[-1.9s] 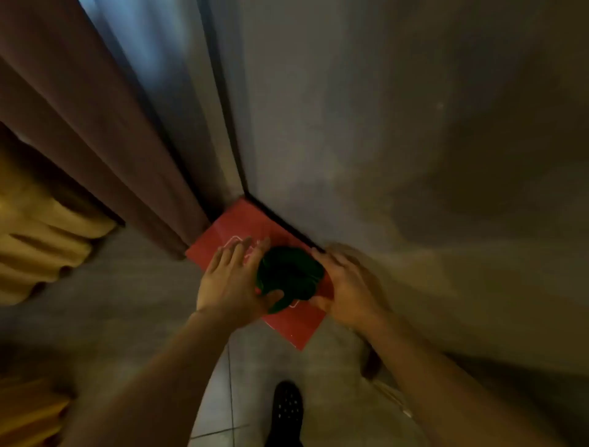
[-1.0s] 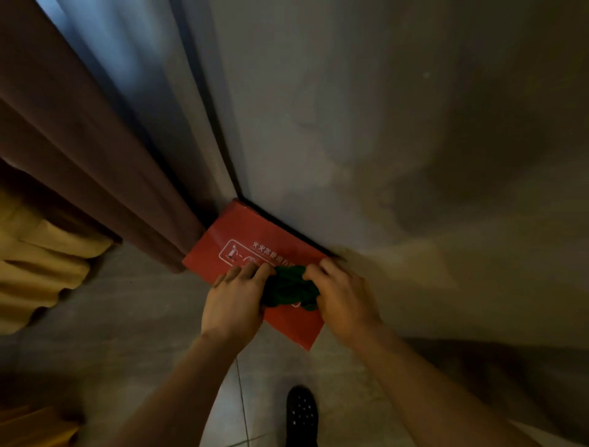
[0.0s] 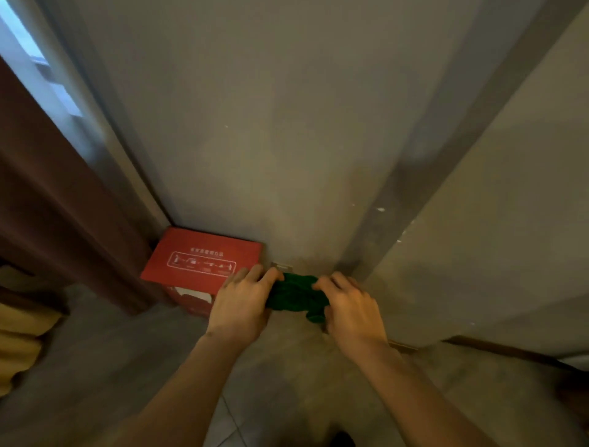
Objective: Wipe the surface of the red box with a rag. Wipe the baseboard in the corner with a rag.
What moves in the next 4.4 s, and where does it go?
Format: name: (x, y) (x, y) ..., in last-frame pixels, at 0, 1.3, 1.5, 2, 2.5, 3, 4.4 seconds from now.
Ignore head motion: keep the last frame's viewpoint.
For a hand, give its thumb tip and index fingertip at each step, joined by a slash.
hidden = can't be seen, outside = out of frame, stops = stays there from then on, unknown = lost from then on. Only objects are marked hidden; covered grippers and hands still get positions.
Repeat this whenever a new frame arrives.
green rag: (297, 295) (312, 327) (307, 324) (288, 310) (291, 306) (308, 308) (317, 345)
left hand: (272, 304)/(280, 279) (308, 328)/(305, 320) (299, 332)/(289, 317) (294, 339)/(277, 318) (294, 338)/(279, 316) (294, 337)/(277, 315) (312, 348)/(316, 337)
right hand: (324, 310)/(315, 288) (312, 338)/(316, 321) (310, 337)/(309, 321) (288, 317)/(284, 314) (296, 312)/(293, 308) (309, 316)/(307, 311) (323, 352)/(321, 341)

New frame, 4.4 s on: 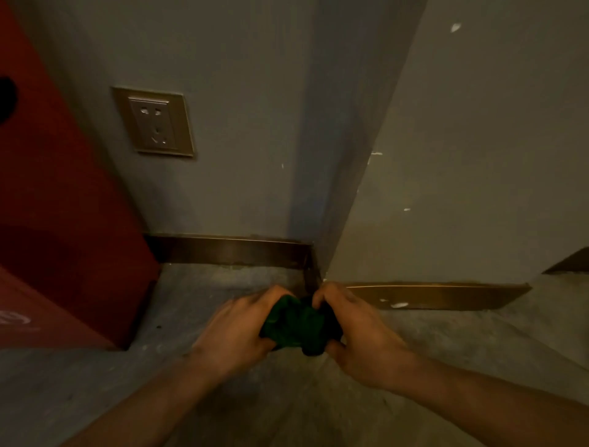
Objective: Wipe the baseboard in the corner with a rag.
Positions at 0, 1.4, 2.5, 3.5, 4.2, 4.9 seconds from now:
green rag: (301, 325) (406, 340) (377, 318) (438, 318) (414, 353) (425, 323)
left hand: (289, 340)/(295, 305) (386, 335)/(393, 317) (387, 363)/(341, 318) (391, 363)/(341, 314) (398, 360)/(414, 335) (388, 321)/(416, 302)
right hand: (324, 343)/(313, 308) (427, 363)/(395, 325) (412, 322)/(383, 309) (466, 337)/(452, 312) (425, 360)/(421, 338) (454, 336)/(446, 311)

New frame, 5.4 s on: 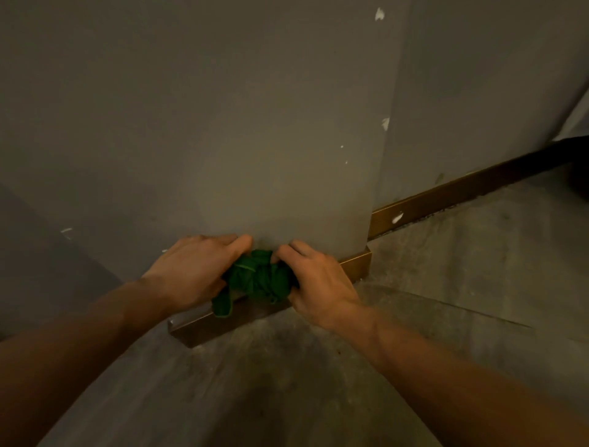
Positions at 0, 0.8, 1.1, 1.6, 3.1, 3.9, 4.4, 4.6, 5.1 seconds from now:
green rag: (258, 277) (340, 280) (390, 251) (406, 244) (398, 232) (433, 219) (398, 227) (399, 227) (416, 225)
left hand: (230, 277)/(237, 259) (326, 267)/(325, 252) (374, 246)/(373, 226) (387, 251)/(399, 222) (424, 262)/(375, 242) stops
right hand: (284, 284)/(274, 261) (351, 291)/(328, 244) (397, 266)/(372, 215) (413, 255)/(396, 227) (411, 231)/(400, 225) (450, 224)/(437, 209) (410, 227)/(402, 216) (413, 228)/(402, 215) (434, 224)/(424, 206)

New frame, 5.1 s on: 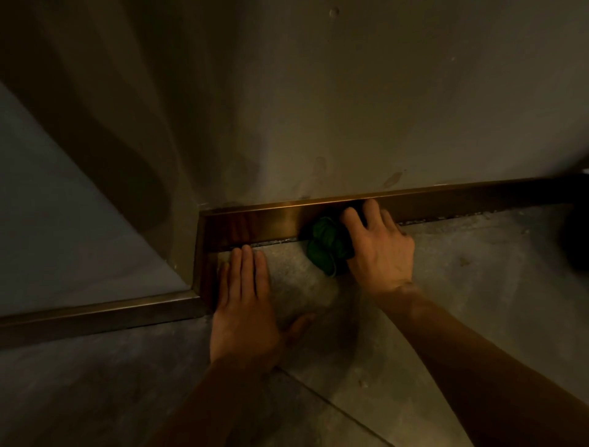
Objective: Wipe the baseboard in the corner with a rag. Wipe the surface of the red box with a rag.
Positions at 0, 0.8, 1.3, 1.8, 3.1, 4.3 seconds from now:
green rag: (329, 243) (338, 290) (284, 326) (118, 363) hidden hidden
left hand: (314, 310)/(257, 252) (325, 345)/(289, 250) (253, 336)/(254, 301) (59, 374)/(88, 297) unknown
right hand: (356, 250)/(351, 218) (332, 293)/(339, 263) (296, 341)/(306, 302) (198, 372)/(163, 280) unknown

